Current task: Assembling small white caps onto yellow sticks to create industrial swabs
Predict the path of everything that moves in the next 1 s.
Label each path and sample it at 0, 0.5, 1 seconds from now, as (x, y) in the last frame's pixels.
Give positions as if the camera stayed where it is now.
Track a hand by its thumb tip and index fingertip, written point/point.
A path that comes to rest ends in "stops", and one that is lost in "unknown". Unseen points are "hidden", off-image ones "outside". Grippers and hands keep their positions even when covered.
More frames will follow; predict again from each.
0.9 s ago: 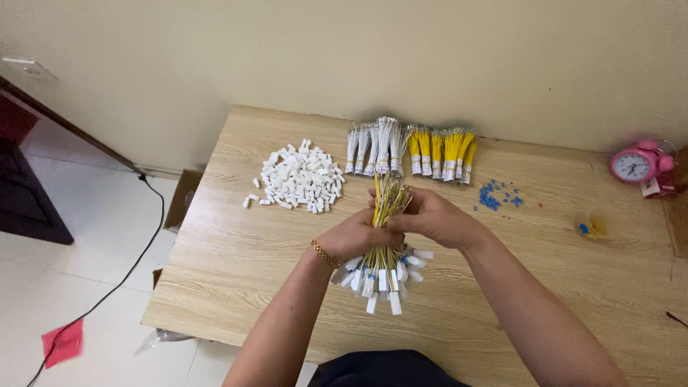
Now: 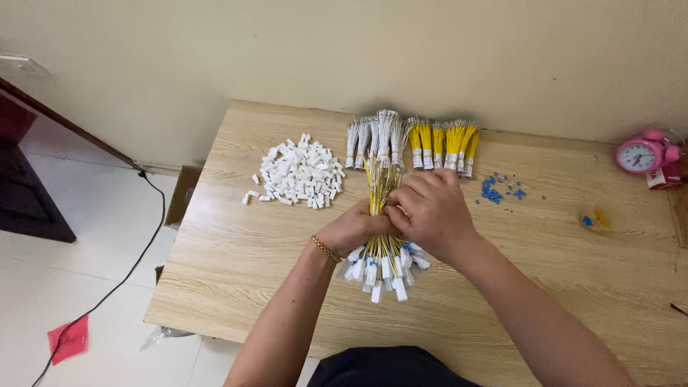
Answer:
right hand: (384, 204)/(395, 201) (397, 221)/(403, 222) (386, 198)/(399, 161)

